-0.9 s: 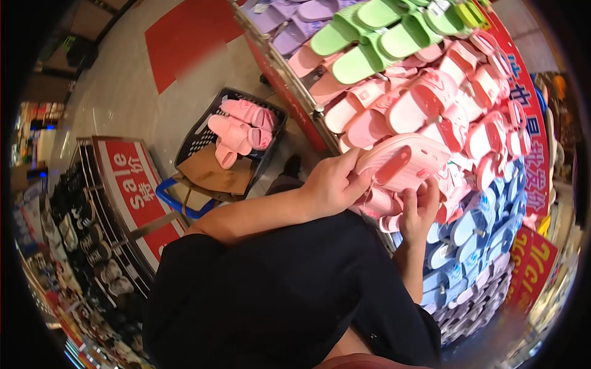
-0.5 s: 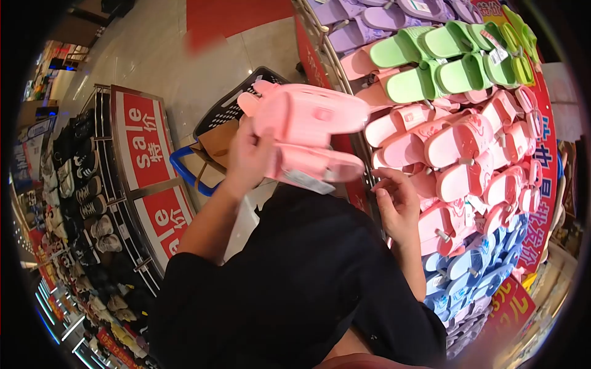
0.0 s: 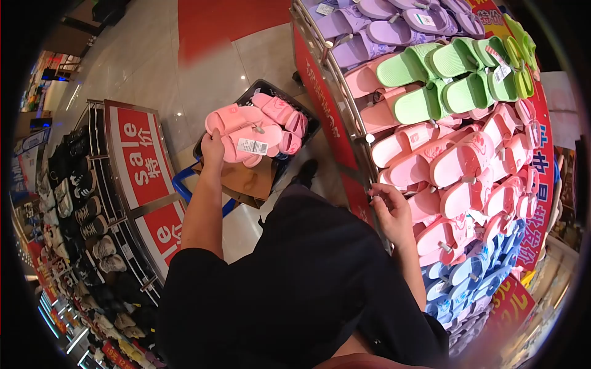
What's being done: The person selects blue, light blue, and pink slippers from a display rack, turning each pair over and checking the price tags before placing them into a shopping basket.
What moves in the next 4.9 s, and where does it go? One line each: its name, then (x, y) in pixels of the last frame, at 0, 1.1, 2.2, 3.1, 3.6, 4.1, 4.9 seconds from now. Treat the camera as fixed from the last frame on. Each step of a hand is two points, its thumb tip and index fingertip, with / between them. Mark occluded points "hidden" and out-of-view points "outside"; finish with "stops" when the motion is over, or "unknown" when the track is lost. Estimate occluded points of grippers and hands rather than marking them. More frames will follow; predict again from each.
pair of plain pink slippers: (244, 134) (257, 129) (268, 126) (258, 128) stops
pair of pink cartoon-print slippers: (527, 192) (527, 192) (527, 192) (527, 192) (530, 194) (532, 222) (418, 177)
left hand: (215, 128)/(218, 130) (259, 146)/(259, 147) (286, 157)/(287, 149) (265, 199)/(265, 194) (269, 201)/(269, 196) (394, 204)/(397, 196) (448, 171)/(451, 163)
right hand: (376, 199)/(373, 186) (382, 198)/(383, 186) (504, 228)/(507, 229) (526, 199)/(534, 200) (526, 200)/(531, 197) (515, 258)/(526, 256) (415, 250)/(428, 220)

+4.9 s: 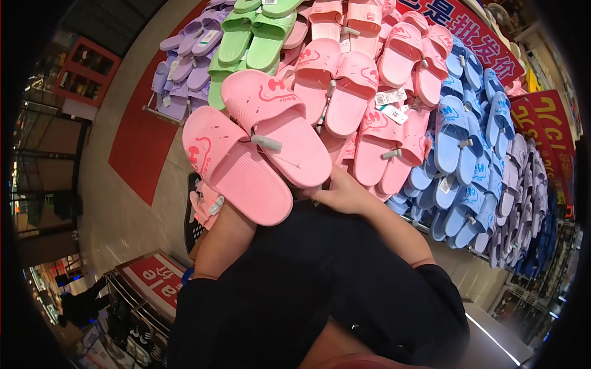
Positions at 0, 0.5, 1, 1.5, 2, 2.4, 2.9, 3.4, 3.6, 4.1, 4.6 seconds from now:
pair of pink cartoon-print slippers: (257, 146) (242, 165) (247, 169) (253, 171) (267, 171) (238, 187) (211, 196) (170, 217) (190, 212) (211, 208) (239, 210)
left hand: (239, 126)/(256, 111) (220, 156)/(241, 142) (228, 153)/(249, 140) (238, 152)/(257, 141) (236, 153)/(257, 139) (211, 191)/(210, 184) (202, 192)/(197, 176) (184, 217)/(187, 220) (211, 215)/(210, 215) (227, 222)/(222, 218) (237, 273)/(218, 268)
right hand: (305, 197)/(301, 161) (344, 144)/(312, 146) (329, 175)/(314, 153) (341, 162)/(319, 162) (304, 194)/(295, 167) (278, 198)/(274, 172) (242, 202)/(235, 181) (246, 191)/(240, 167) (247, 190)/(241, 172) (251, 191)/(248, 181) (290, 206)/(282, 196)

